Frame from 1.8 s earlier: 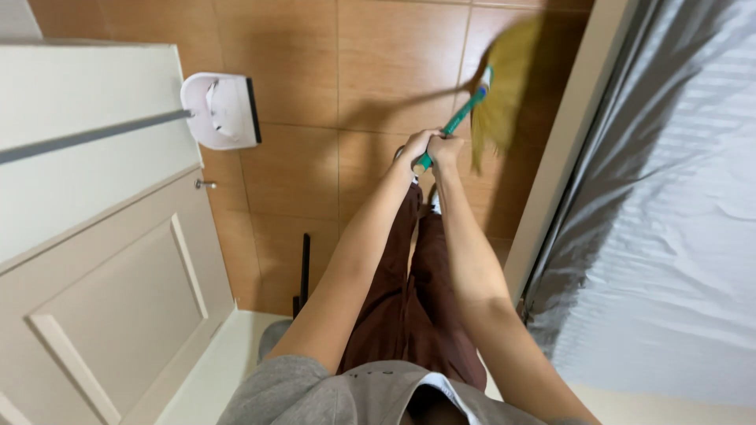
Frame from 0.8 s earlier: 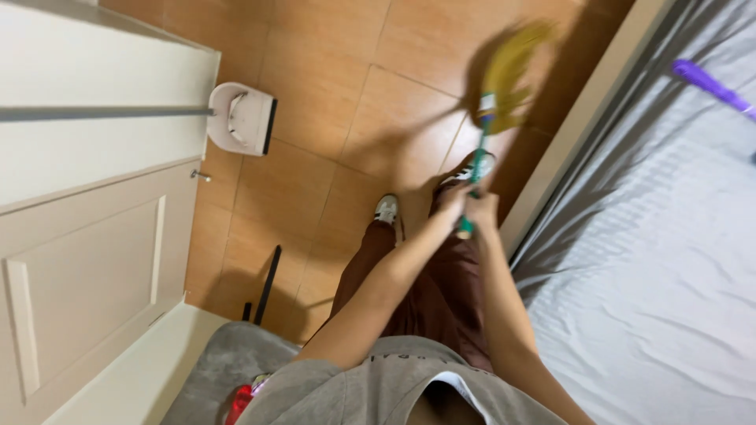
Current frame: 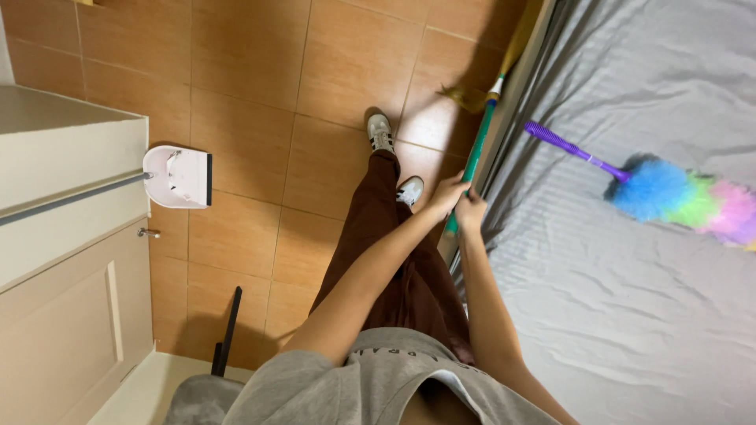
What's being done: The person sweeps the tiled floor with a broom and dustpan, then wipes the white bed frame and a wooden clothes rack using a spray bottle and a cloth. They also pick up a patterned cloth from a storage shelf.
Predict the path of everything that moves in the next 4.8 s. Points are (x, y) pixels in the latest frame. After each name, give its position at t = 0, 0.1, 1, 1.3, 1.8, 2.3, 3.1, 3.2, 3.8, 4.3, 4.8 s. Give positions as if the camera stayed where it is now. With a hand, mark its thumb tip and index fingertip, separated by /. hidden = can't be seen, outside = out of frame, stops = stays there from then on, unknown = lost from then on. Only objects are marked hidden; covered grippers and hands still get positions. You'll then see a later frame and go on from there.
grass broom with green handle: (491, 103) (480, 95) outside outside outside outside outside outside outside outside outside
left hand: (468, 181)/(468, 171) (466, 154)/(469, 149) (511, 71)/(509, 81) outside outside outside (350, 7)/(368, 8) outside outside outside outside
right hand: (462, 189)/(459, 185) (462, 164)/(458, 162) (505, 75)/(498, 76) outside outside outside outside outside outside outside outside

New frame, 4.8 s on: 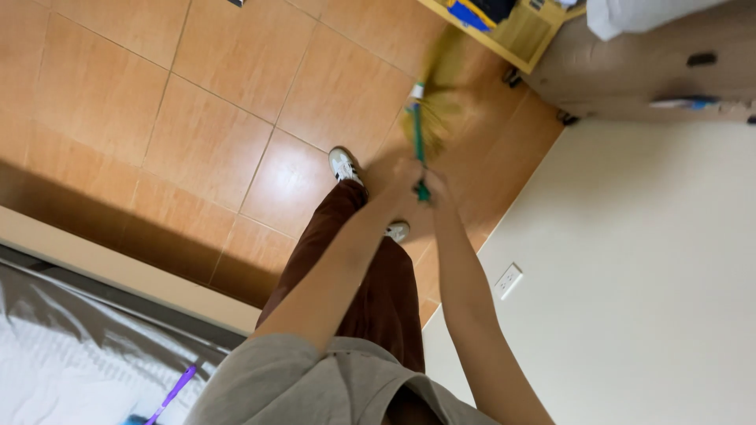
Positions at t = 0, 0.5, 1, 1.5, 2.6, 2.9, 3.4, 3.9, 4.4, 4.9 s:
grass broom with green handle: (417, 109) (361, 53) (345, 78) outside (279, 64) (251, 48) (191, 92) outside outside outside
left hand: (418, 165)/(424, 171) (377, 154)/(382, 157) (363, 133)/(369, 140) (356, 41)/(362, 40) (324, 95)/(331, 95) (321, 104)/(321, 105) (241, 125)/(256, 126) (226, 24)/(231, 15) outside outside
right hand: (415, 159)/(410, 168) (376, 160)/(376, 160) (353, 140)/(354, 145) (355, 59)/(354, 61) (334, 101)/(334, 104) (321, 104)/(321, 105) (250, 125)/(256, 132) (251, 27)/(260, 36) outside outside

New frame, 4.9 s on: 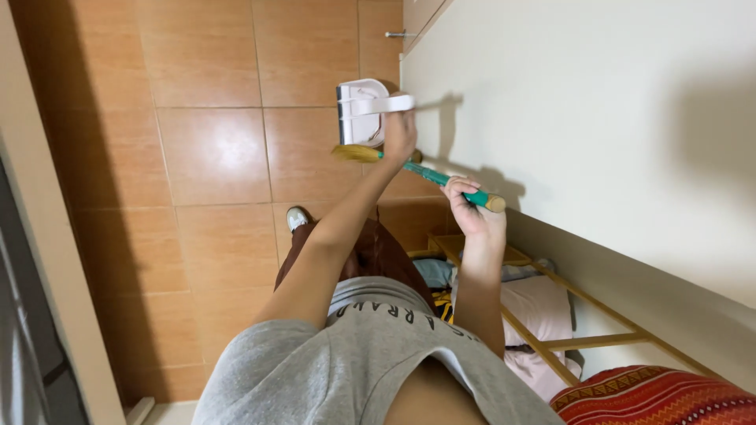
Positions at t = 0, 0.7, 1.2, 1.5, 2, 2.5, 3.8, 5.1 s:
grass broom with green handle: (408, 165) (356, 168) (374, 173) (288, 194) (354, 171) (249, 212) (351, 184) (295, 74)
white long-handled dustpan: (364, 113) (304, 145) (250, 168) (258, 174) (260, 169) (257, 170) (226, 187) (210, 203)
left hand: (411, 105)/(410, 98) (238, 160)/(243, 162) (178, 206)/(170, 187) (180, 177)/(173, 164) (170, 184)/(175, 201) (167, 193)/(179, 200) (126, 240)/(136, 241) (95, 263)/(108, 261)
right hand: (472, 178)/(441, 180) (392, 230)/(394, 234) (384, 221)/(386, 232) (313, 249)/(315, 252) (371, 242)/(377, 244) (299, 280)/(296, 274) (381, 258)/(380, 250) (338, 125)/(337, 120)

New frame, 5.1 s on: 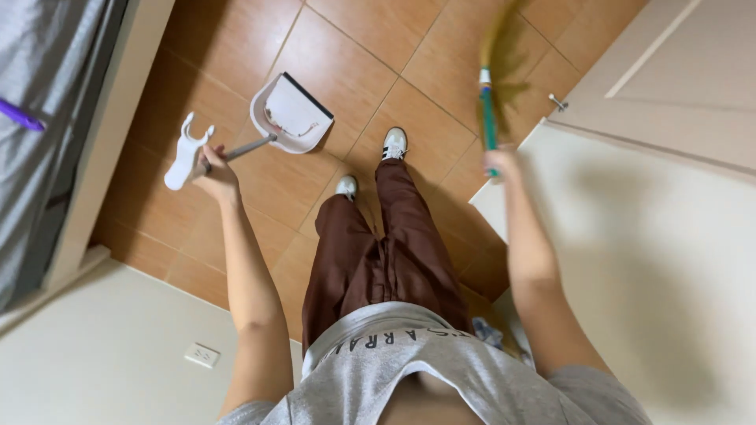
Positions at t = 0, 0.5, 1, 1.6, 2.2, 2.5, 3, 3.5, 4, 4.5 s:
grass broom with green handle: (486, 91) (345, 138) outside (300, 143) (323, 109) (297, 179) (398, 104) (568, 78) (683, 31) outside
white long-handled dustpan: (289, 116) (277, 114) (254, 141) (234, 157) (229, 157) (235, 160) (293, 121) (426, 27) outside outside
left hand: (205, 146)/(215, 150) (198, 139)/(213, 142) (189, 203)/(207, 205) (198, 190)/(208, 189) (205, 198)/(215, 198) (208, 194)/(211, 188) (231, 149)/(243, 150) (340, 17)/(350, 32) outside outside
right hand: (484, 160)/(488, 157) (434, 205)/(421, 182) (456, 53)/(460, 48) (413, 196)/(402, 175) (384, 163)/(385, 149) (390, 233)/(377, 208) (442, 233)/(449, 203) (536, 201)/(541, 186) (624, 160)/(622, 156) (714, 76)/(718, 79)

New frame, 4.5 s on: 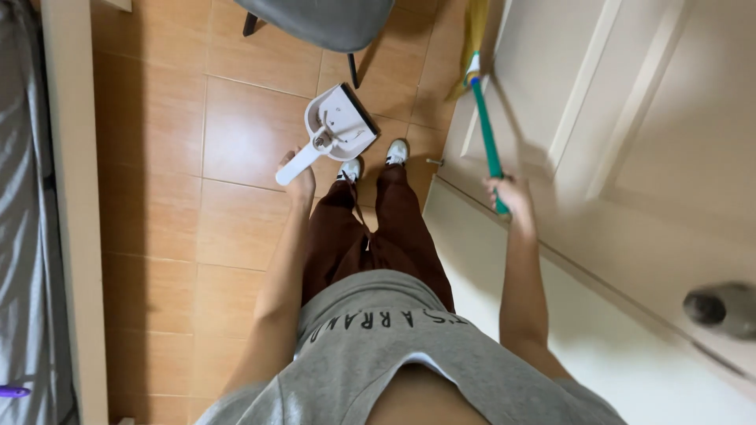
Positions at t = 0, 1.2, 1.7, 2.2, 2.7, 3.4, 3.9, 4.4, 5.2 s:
grass broom with green handle: (475, 81) (477, 101) (405, 136) (358, 157) (313, 54) (305, 127) (278, 177) (239, 167) (228, 191)
white long-handled dustpan: (340, 124) (371, 88) (343, 111) (288, 153) (242, 202) (241, 226) (246, 264) (256, 273) (235, 325)
left hand: (298, 148)/(305, 160) (345, 114)/(349, 122) (308, 140)/(319, 145) (268, 202)/(274, 194) (236, 253)/(240, 249) (241, 288)/(248, 282) (261, 322)/(271, 312) (274, 335)/(285, 328) (263, 361)/(261, 363)
right hand: (485, 180)/(489, 181) (492, 200)/(494, 188) (462, 240)/(463, 218) (428, 217)/(425, 209) (395, 111)/(389, 104) (420, 158)/(418, 151) (353, 178)/(346, 173) (343, 147)/(325, 143) (291, 166)/(290, 162)

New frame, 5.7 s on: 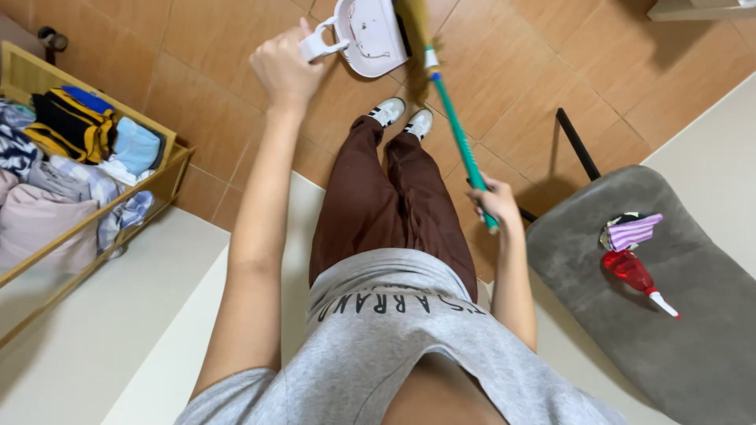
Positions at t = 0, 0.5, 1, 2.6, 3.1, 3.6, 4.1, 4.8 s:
grass broom with green handle: (435, 77) (464, 88) (455, 103) outside outside outside outside outside
white long-handled dustpan: (370, 35) (362, 57) (355, 74) (8, 113) outside outside outside outside
right hand: (469, 193)/(471, 174) (472, 172)/(474, 170) (505, 212)/(504, 189) outside outside outside outside outside

